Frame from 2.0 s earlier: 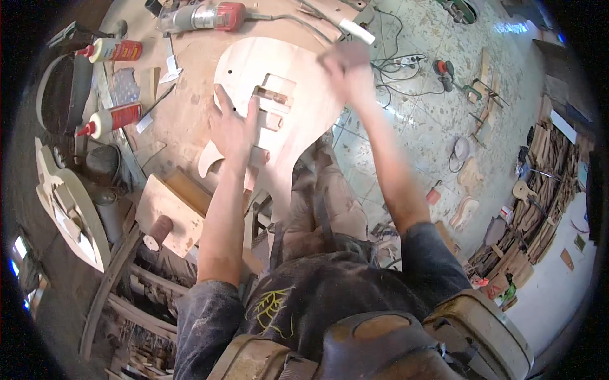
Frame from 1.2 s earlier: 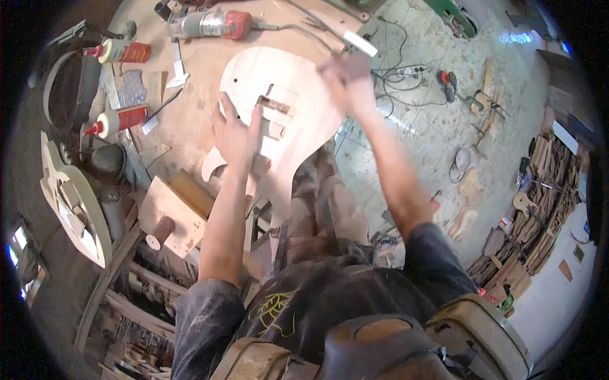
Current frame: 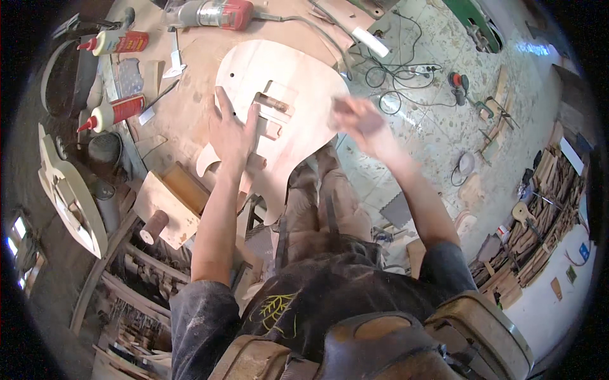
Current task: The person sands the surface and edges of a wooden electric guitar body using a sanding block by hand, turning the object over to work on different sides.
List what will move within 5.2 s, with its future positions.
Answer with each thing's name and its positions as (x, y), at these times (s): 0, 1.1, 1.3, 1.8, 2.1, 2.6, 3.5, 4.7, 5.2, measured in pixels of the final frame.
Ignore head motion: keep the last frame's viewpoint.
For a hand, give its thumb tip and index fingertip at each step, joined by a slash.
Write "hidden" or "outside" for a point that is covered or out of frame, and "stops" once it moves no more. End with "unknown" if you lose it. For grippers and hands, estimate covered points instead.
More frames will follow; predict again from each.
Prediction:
sanding block wrapped in brown sandpaper: (350, 114) (327, 48) (331, 92) (332, 43) (339, 113) (321, 49) (327, 47) (348, 67) (354, 64)
right hand: (339, 110)/(335, 105) (328, 82)/(315, 71) (328, 93)/(314, 84) (326, 59)/(316, 52) (337, 130)/(324, 118) (314, 70)/(319, 50) (315, 63)/(315, 45) (331, 79)/(332, 60) (339, 84)/(334, 75)

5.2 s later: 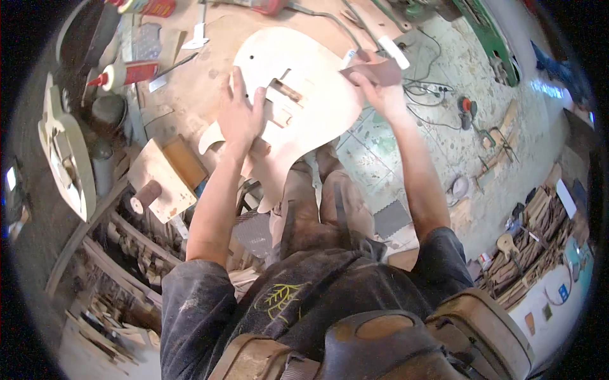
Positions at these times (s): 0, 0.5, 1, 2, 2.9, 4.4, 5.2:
sanding block wrapped in brown sandpaper: (369, 69) (357, 101) (350, 135) (375, 79) (380, 225) (419, 253) (391, 249)
left hand: (264, 91)/(237, 70) (257, 93)/(229, 73) (257, 91)/(227, 72) (257, 87)/(228, 67) (324, 218)/(318, 200) (408, 263)/(396, 251) (387, 262)/(383, 234)
right hand: (351, 86)/(348, 77) (339, 105)/(343, 89) (342, 129)/(336, 120) (367, 82)/(363, 77) (400, 215)/(385, 205) (454, 244)/(416, 237) (382, 268)/(390, 240)

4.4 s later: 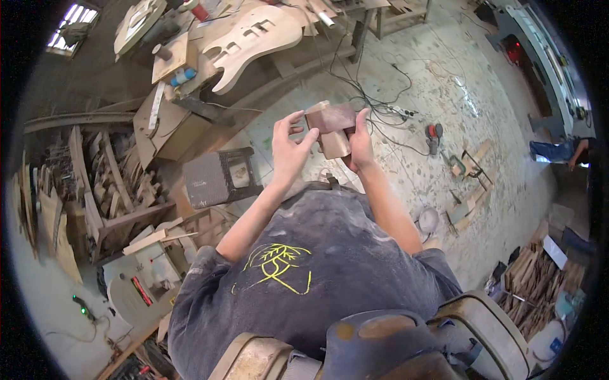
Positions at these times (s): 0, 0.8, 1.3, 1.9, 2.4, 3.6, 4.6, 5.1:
sanding block wrapped in brown sandpaper: (331, 127) (296, 101) (301, 74) (297, 55) (292, 50) (297, 15) (296, 40) (305, 16)
left hand: (317, 131)/(303, 111) (285, 92)/(291, 90) (282, 74)/(287, 66) (285, 55)/(281, 51) (255, 30)/(239, 27) (265, 28)/(244, 26) stops
right hand: (368, 108)/(327, 110) (287, 130)/(298, 99) (292, 89)/(302, 72) (287, 61)/(298, 52) (292, 60)/(285, 48) (296, 20)/(294, 13) (294, 46)/(290, 34) (296, 29)/(299, 20)

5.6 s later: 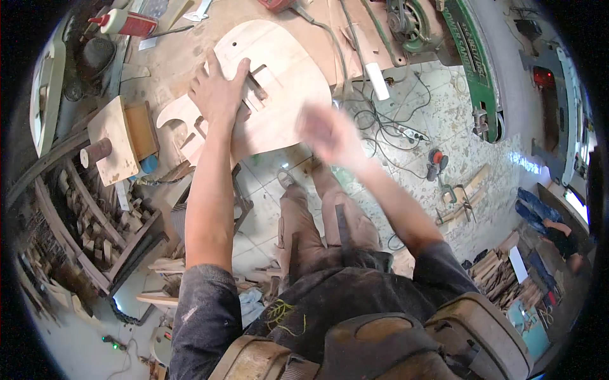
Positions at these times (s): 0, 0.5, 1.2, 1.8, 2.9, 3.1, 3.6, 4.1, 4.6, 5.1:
sanding block wrapped in brown sandpaper: (315, 123) (334, 106) (337, 100) (321, 132) (353, 81) (323, 135) (347, 81) (330, 127) (337, 85) (318, 122)
right hand: (307, 138)/(308, 108) (321, 116)/(327, 89) (323, 112)/(331, 86) (313, 140)/(322, 113) (334, 97)/(349, 74) (315, 141)/(328, 117) (325, 103)/(341, 77) (316, 136)/(330, 109) (326, 90)/(339, 63) (318, 131)/(309, 113)

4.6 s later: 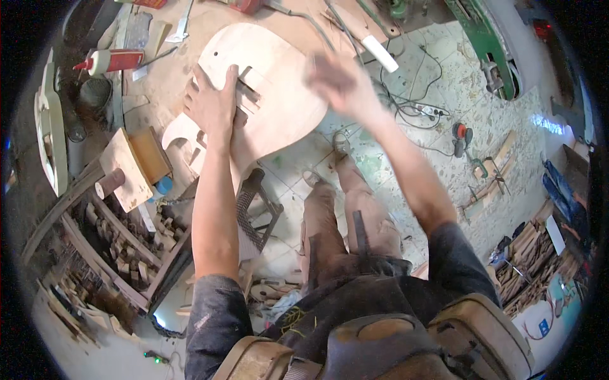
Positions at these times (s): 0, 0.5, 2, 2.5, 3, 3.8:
sanding block wrapped in brown sandpaper: (327, 73) (316, 116) (324, 38) (328, 58) (306, 132) (336, 69)
right hand: (318, 81)/(323, 50) (319, 125)/(302, 109) (307, 100)/(303, 84) (308, 84)/(310, 64) (301, 125)/(300, 103) (318, 92)/(319, 64)

